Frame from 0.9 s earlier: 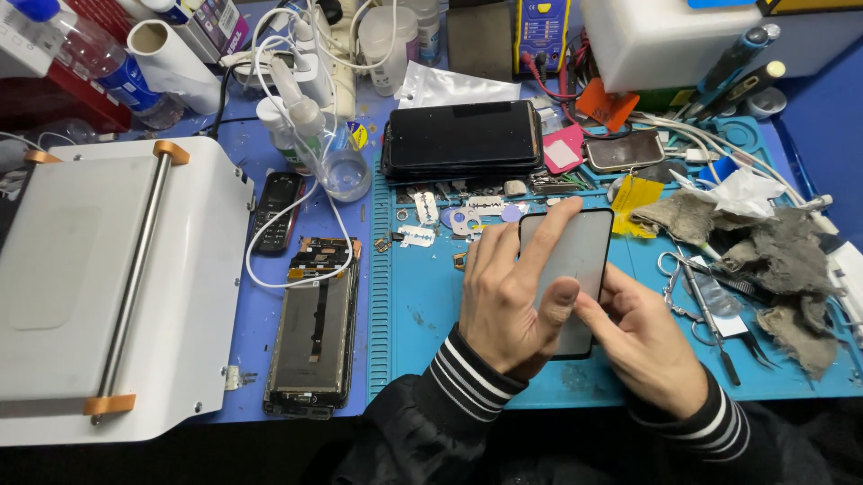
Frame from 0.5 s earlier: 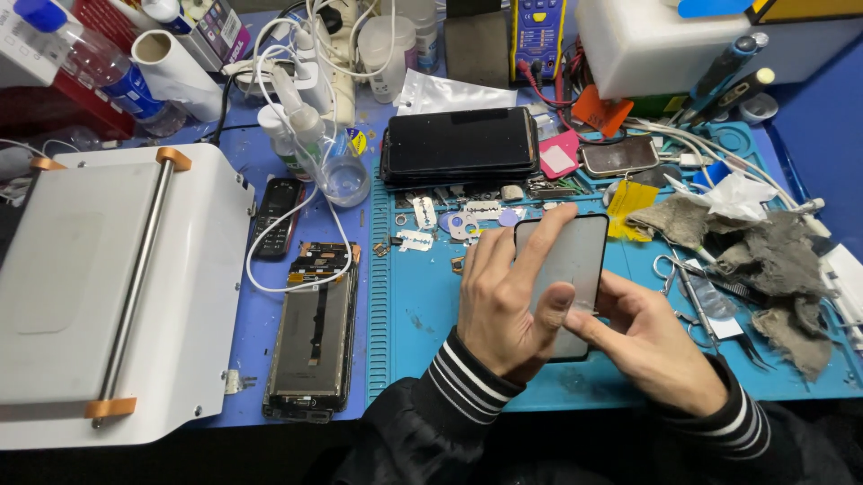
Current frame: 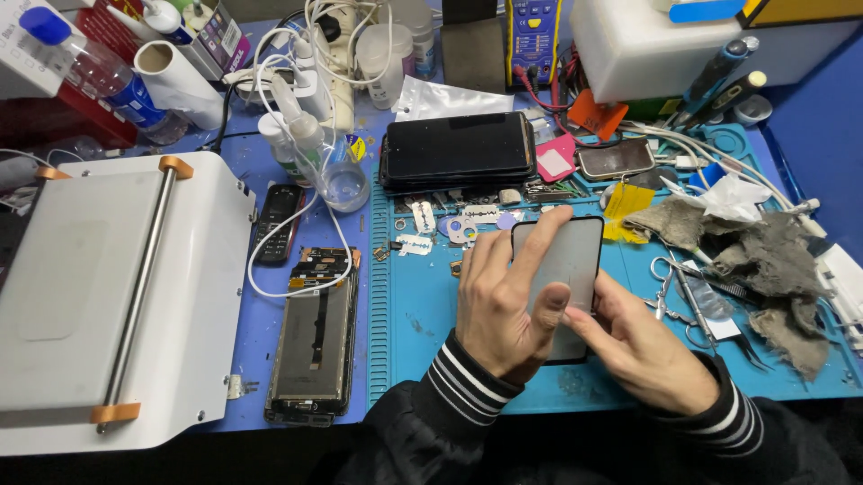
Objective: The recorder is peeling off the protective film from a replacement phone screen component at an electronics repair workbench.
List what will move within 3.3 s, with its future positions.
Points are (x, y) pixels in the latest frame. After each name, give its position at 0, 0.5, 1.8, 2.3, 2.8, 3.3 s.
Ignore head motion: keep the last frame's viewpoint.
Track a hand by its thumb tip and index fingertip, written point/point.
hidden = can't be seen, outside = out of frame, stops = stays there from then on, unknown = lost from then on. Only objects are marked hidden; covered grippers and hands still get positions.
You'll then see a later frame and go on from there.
black-edged phone screen panel: (554, 288) (554, 274) (514, 280) (537, 262) (546, 285) (539, 283)
left hand: (561, 293)/(561, 207) (539, 260)/(476, 181) (446, 232)/(548, 216) (543, 259)/(553, 270) (564, 300)/(555, 280) (556, 306)/(546, 268)
right hand: (566, 310)/(554, 298) (577, 290)/(571, 268) (581, 285)/(548, 280) (572, 288)/(551, 289) (573, 311)/(556, 307) (570, 297)/(574, 309)

